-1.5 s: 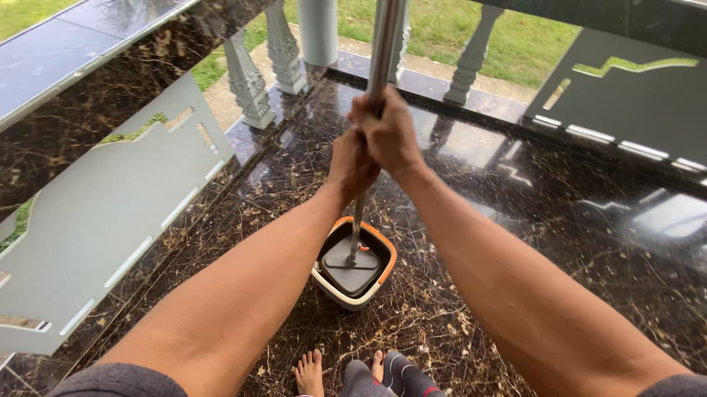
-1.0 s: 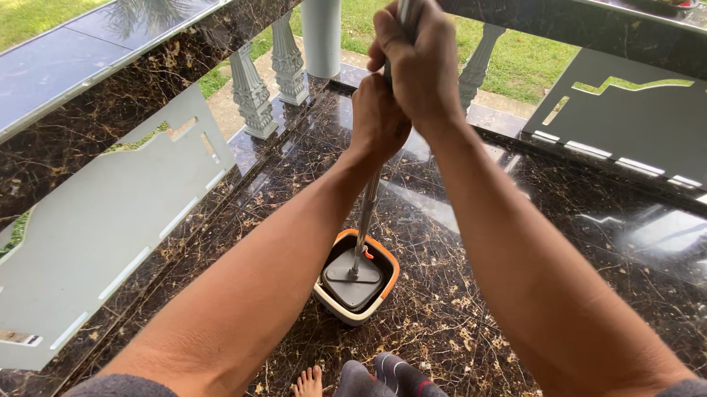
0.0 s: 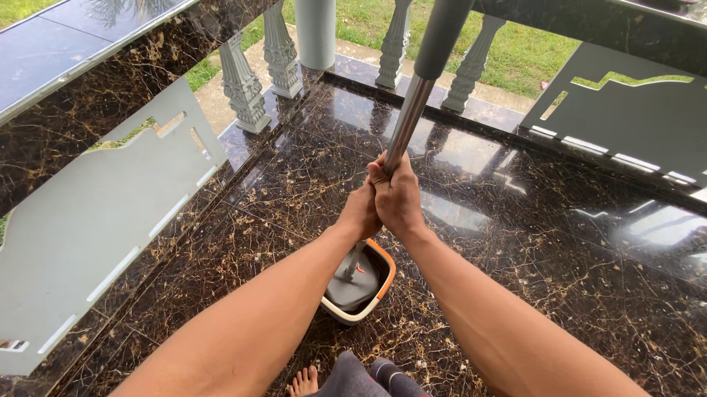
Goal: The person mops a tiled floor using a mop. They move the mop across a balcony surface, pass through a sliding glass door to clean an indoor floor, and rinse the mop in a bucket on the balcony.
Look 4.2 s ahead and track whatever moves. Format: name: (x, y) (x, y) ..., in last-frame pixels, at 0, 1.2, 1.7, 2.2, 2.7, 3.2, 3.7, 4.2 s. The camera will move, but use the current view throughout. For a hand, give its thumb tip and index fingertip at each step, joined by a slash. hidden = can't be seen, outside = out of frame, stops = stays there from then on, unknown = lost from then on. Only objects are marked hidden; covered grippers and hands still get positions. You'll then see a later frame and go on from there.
spin mop with metal pole and grey square head: (367, 226) (357, 225) (352, 227) (357, 248) (351, 240) (348, 208) (342, 237) (361, 254)
left hand: (388, 198)/(379, 177) (417, 120)/(396, 95) (398, 146)/(381, 125) (377, 207)/(377, 195) (384, 174)/(382, 162) (395, 119)/(385, 115) (383, 154)/(384, 150) (385, 214)/(395, 208)
right hand: (370, 163)/(378, 165) (376, 67)/(383, 76) (360, 97)/(366, 99) (351, 190)/(361, 186) (355, 125)/(361, 130) (348, 54)/(355, 67) (350, 117)/(353, 125) (370, 184)/(375, 186)

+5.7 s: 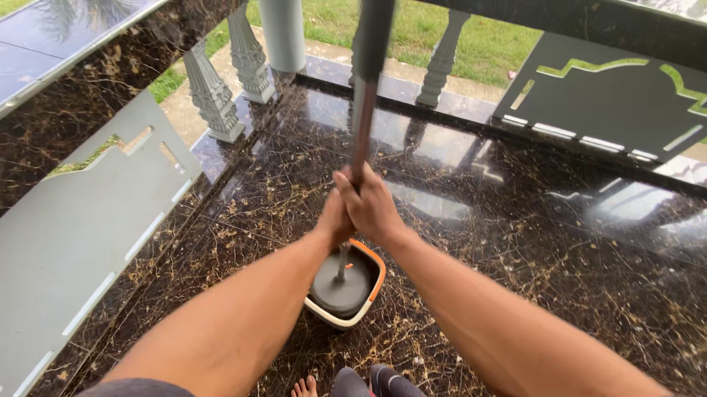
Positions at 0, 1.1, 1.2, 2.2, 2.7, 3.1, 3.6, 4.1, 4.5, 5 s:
spin mop with metal pole and grey square head: (347, 243) (359, 216) (357, 219) (345, 243) (364, 190) (395, 208) (520, 295) (557, 357) (557, 373) outside
left hand: (374, 194)/(374, 187) (419, 77)/(410, 97) (411, 92)/(405, 107) (351, 210)/(351, 203) (383, 179)/(366, 167) (444, 99)/(439, 99) (571, 178)/(589, 121) (590, 274)/(582, 258) (601, 298)/(574, 293) outside/(597, 383)
right hand: (340, 165)/(347, 171) (385, 4)/(376, 24) (368, 28)/(367, 42) (341, 181)/(348, 174) (365, 89)/(374, 90) unknown

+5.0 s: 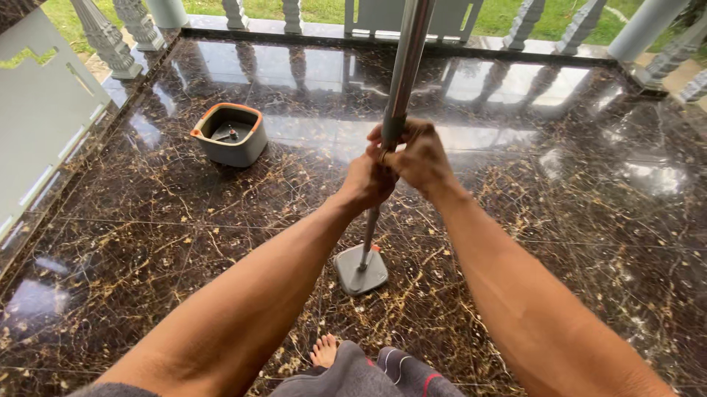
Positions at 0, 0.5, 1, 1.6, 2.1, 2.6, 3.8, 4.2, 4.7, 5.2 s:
spin mop with metal pole and grey square head: (373, 212) (406, 233) (402, 286) (404, 372) outside outside hidden hidden hidden outside
left hand: (395, 165)/(393, 159) (426, 206)/(416, 209) (416, 249)/(398, 251) (427, 332)/(413, 327) outside outside outside unknown
right hand: (368, 149)/(371, 140) (415, 180)/(410, 183) (423, 277)/(434, 267) (410, 395)/outside outside unknown

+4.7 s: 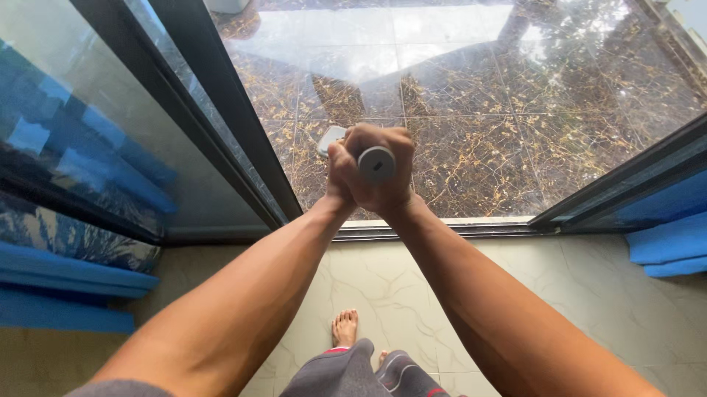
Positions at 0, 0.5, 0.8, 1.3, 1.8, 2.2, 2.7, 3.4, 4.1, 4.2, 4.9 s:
spin mop with metal pole and grey square head: (351, 153) (350, 155) (352, 182) (389, 316) (364, 286) (349, 268) (312, 164) (325, 214) (415, 359) (415, 360) (391, 181)
left hand: (366, 139)/(374, 146) (372, 183)/(373, 170) (370, 205)/(370, 193) (428, 264)/(411, 237) (441, 282)/(431, 280) (367, 220)/(379, 233) (345, 198)/(341, 189) (379, 205)/(365, 192) (489, 265)/(470, 231) (486, 272)/(453, 215) (389, 195)/(386, 190)
right hand: (334, 143)/(348, 160) (341, 187)/(354, 192) (339, 226)/(354, 230) outside/(343, 378) outside (300, 294)/(342, 330) (302, 173)/(314, 193) (301, 203)/(311, 232) (384, 334)/(394, 337) (384, 357)/(398, 369) (351, 206)/(360, 225)

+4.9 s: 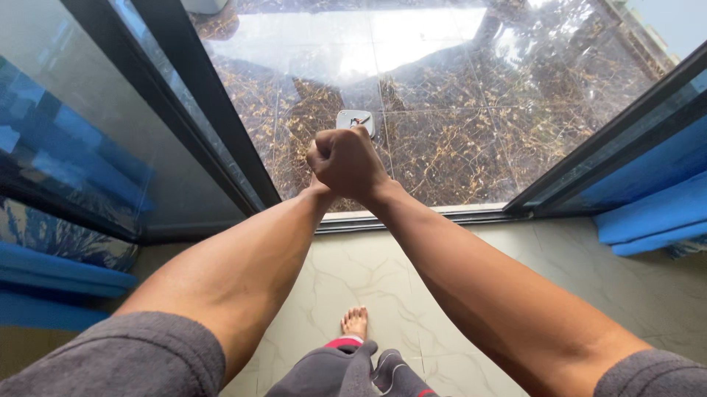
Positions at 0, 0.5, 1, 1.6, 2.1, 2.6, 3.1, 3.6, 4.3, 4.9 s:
spin mop with metal pole and grey square head: (353, 132) (358, 124) (402, 184) (461, 167) (396, 139) (391, 94) (402, 110) (487, 207) (447, 117) (427, 79)
left hand: (355, 152)/(353, 149) (382, 156)/(368, 148) (442, 128)/(423, 113) (487, 160)/(476, 155) (423, 135)/(423, 155) (403, 122)/(398, 131) (425, 97)/(410, 90) (560, 132)/(523, 133) (473, 129)/(460, 125) (445, 119)/(441, 110)
right hand: (314, 147)/(323, 165) (344, 136)/(357, 159) (378, 73)/(390, 102) (452, 120)/(460, 168) (382, 140)/(397, 157) (378, 108)/(390, 118) (390, 87)/(404, 110) unknown

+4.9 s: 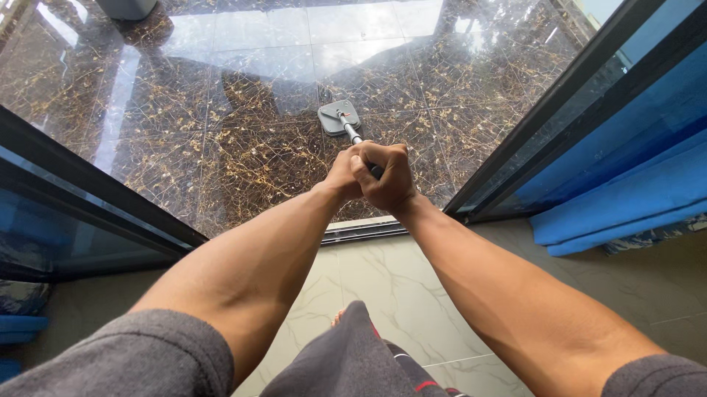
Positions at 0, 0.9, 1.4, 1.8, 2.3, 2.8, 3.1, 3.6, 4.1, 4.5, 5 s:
spin mop with metal pole and grey square head: (355, 136) (468, 378) (474, 333) (414, 206) (391, 156) (424, 243) (544, 379) (558, 340) (451, 223) (422, 151) (430, 175)
left hand: (382, 173)/(378, 161) (514, 275)/(492, 270) (515, 272)/(499, 266) (448, 200)/(437, 191) (410, 197)/(405, 172) (448, 246)/(444, 229) (583, 294)/(559, 287) (579, 279)/(567, 269) (465, 221)/(460, 214) (433, 203)/(431, 172) (445, 197)/(435, 185)
right hand: (356, 160)/(368, 171) (472, 334)/(499, 368) (533, 358)/(526, 383) (430, 208)/(439, 225) (392, 177)/(392, 183) (439, 251)/(451, 273) (619, 347)/(630, 393) (648, 371)/(634, 388) (457, 251)/(465, 263) (416, 180)/(421, 185) (427, 187)/(442, 204)

